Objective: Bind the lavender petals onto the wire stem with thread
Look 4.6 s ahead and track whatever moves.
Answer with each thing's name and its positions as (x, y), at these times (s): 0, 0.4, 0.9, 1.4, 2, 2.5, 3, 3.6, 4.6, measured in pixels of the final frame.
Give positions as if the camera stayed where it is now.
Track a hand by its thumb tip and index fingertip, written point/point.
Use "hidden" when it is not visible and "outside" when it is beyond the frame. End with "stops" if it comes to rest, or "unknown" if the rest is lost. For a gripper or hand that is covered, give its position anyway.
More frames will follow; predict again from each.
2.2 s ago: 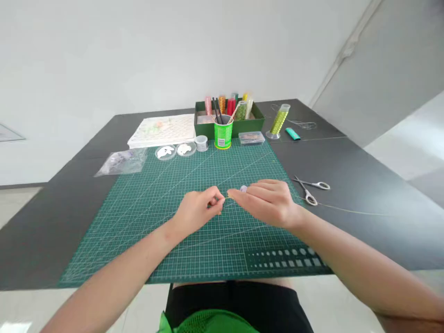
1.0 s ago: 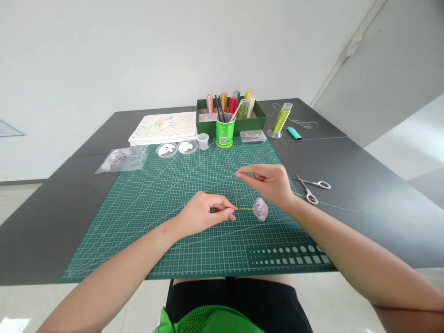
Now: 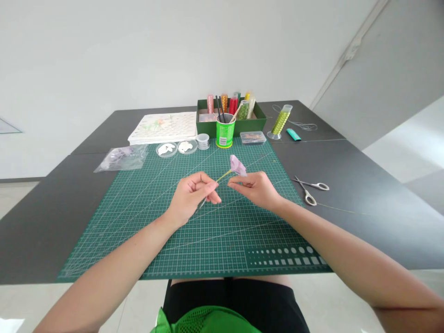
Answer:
lavender flower on wire stem: (235, 167) (219, 155) (225, 170) (234, 193) (259, 211) (259, 206) (252, 193) (226, 165) (256, 207)
thin green thread: (225, 183) (219, 187) (221, 194) (233, 188) (235, 189) (232, 189) (227, 192) (221, 193) (237, 188)
left hand: (219, 183)/(215, 190) (205, 172)/(205, 178) (210, 180)/(208, 186) (222, 197)/(220, 203) (232, 210)/(227, 216) (230, 207)/(225, 211) (224, 197)/(221, 203) (206, 175)/(205, 181) (230, 207)/(227, 214)
right hand: (229, 183)/(230, 189) (227, 194)/(222, 196) (231, 200)/(228, 203) (243, 185)/(236, 187) (238, 174)/(235, 177) (232, 177)/(232, 181) (228, 190)/(231, 198) (230, 201)/(228, 206) (240, 174)/(237, 178)

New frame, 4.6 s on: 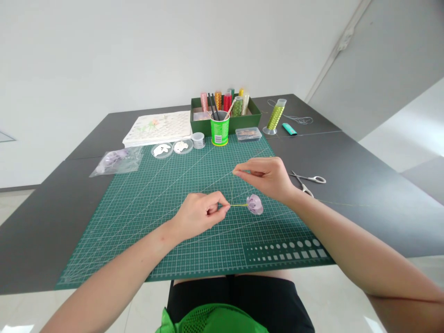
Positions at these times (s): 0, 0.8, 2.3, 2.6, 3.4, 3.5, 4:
lavender flower on wire stem: (253, 204) (247, 188) (238, 189) (252, 202) (255, 204) (252, 196) (222, 164)
thin green thread: (232, 186) (224, 188) (225, 187) (228, 188) (224, 191) (223, 190) (214, 190)
left hand: (226, 205)/(223, 213) (217, 195)/(216, 202) (218, 192)/(216, 198) (226, 205)/(224, 210) (228, 209)/(223, 215) (224, 204)/(221, 210) (203, 179)/(202, 186)
right hand: (234, 172)/(232, 176) (227, 184)/(229, 193) (232, 188)/(227, 189) (233, 179)/(228, 179) (224, 183)/(221, 184) (223, 187)/(220, 188) (219, 196)/(216, 197)

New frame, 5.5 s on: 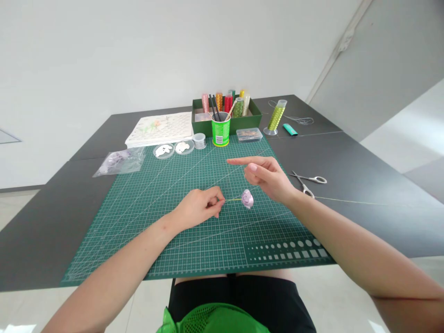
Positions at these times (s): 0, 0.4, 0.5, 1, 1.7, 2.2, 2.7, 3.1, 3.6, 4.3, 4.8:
lavender flower on wire stem: (246, 199) (254, 206) (249, 191) (215, 156) (214, 157) (226, 167) (229, 168) (231, 163) (225, 161) (233, 178) (249, 202)
thin green thread: (226, 179) (227, 180) (226, 180) (218, 188) (231, 170) (222, 191) (226, 191) (229, 194) (221, 184) (222, 188) (228, 192)
left hand: (224, 203)/(220, 207) (231, 207)/(229, 210) (229, 203)/(225, 207) (207, 176)/(203, 182) (209, 175)/(204, 181) (221, 183)/(217, 188) (226, 185)/(222, 192) (227, 189)/(225, 192) (219, 183)/(219, 189) (217, 193)/(216, 199) (224, 206)/(224, 211)
right hand: (245, 165)/(228, 162) (236, 164)/(224, 165) (233, 166)/(223, 168) (225, 191)/(223, 197) (236, 162)/(236, 169) (217, 184)/(208, 179) (219, 181)/(222, 186) (223, 177)/(226, 183) (220, 182)/(222, 187) (229, 186)/(227, 189) (228, 182)/(229, 184)

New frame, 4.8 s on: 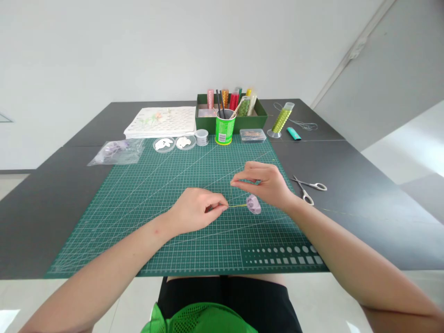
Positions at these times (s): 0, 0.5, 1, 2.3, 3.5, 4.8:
lavender flower on wire stem: (251, 204) (254, 192) (229, 161) (253, 212) (220, 156) (257, 205)
thin green thread: (230, 192) (228, 191) (221, 187) (230, 196) (219, 186) (230, 195)
left hand: (224, 206)/(224, 212) (225, 200)/(224, 206) (211, 177)/(212, 183) (227, 214)/(225, 221) (207, 172)/(207, 179) (229, 212)/(227, 218)
right hand: (231, 182)/(231, 184) (226, 185)/(229, 188) (225, 191)/(225, 196) (230, 182)/(230, 186) (228, 190)/(226, 192) (228, 185)/(230, 188)

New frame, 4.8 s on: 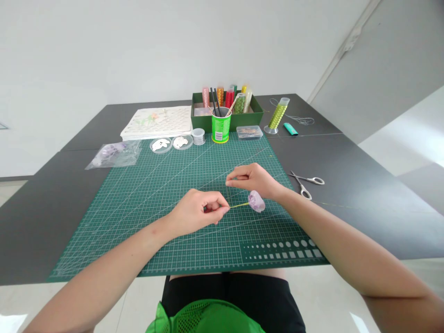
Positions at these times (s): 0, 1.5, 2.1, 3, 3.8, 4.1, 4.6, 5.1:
lavender flower on wire stem: (254, 202) (230, 175) (249, 201) (229, 158) (217, 156) (226, 169) (248, 199) (253, 190)
thin green thread: (228, 192) (221, 188) (228, 190) (221, 181) (217, 184) (220, 187) (229, 189) (228, 187)
left hand: (226, 210)/(225, 216) (215, 186)/(213, 191) (222, 208)/(223, 214) (213, 178)/(211, 186) (207, 172)/(206, 179) (213, 182)/(211, 188) (226, 203)/(223, 208) (226, 200)/(223, 205)

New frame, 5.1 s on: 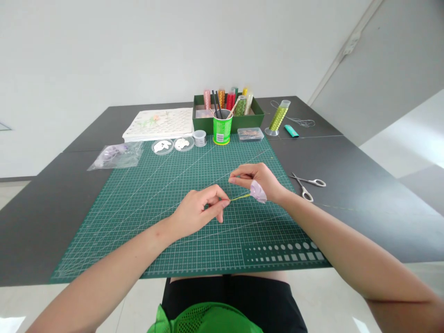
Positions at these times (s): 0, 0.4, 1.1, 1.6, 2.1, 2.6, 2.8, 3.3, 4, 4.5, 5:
lavender flower on wire stem: (255, 192) (225, 156) (221, 156) (238, 184) (259, 209) (260, 212) (254, 189) (223, 154) (233, 173) (252, 206) (258, 207)
thin green thread: (230, 189) (222, 182) (221, 185) (228, 189) (231, 196) (229, 197) (227, 192) (220, 186) (225, 187) (230, 194) (229, 195)
left hand: (228, 202)/(225, 207) (213, 176)/(210, 185) (211, 174)/(209, 181) (225, 194)/(221, 200) (236, 216)/(229, 221) (234, 217)/(230, 220) (229, 202)/(225, 206) (208, 174)/(208, 179) (216, 185)/(214, 190) (226, 210)/(225, 217) (230, 213)/(225, 217)
right hand: (227, 181)/(230, 184) (227, 183)/(228, 187) (227, 188)/(227, 193) (232, 186)/(231, 191) (229, 183)/(231, 187) (225, 187)/(227, 189) (226, 187)/(229, 191) (227, 191)/(226, 197) (232, 188)/(229, 192) (234, 184)/(231, 188) (227, 185)/(229, 190)

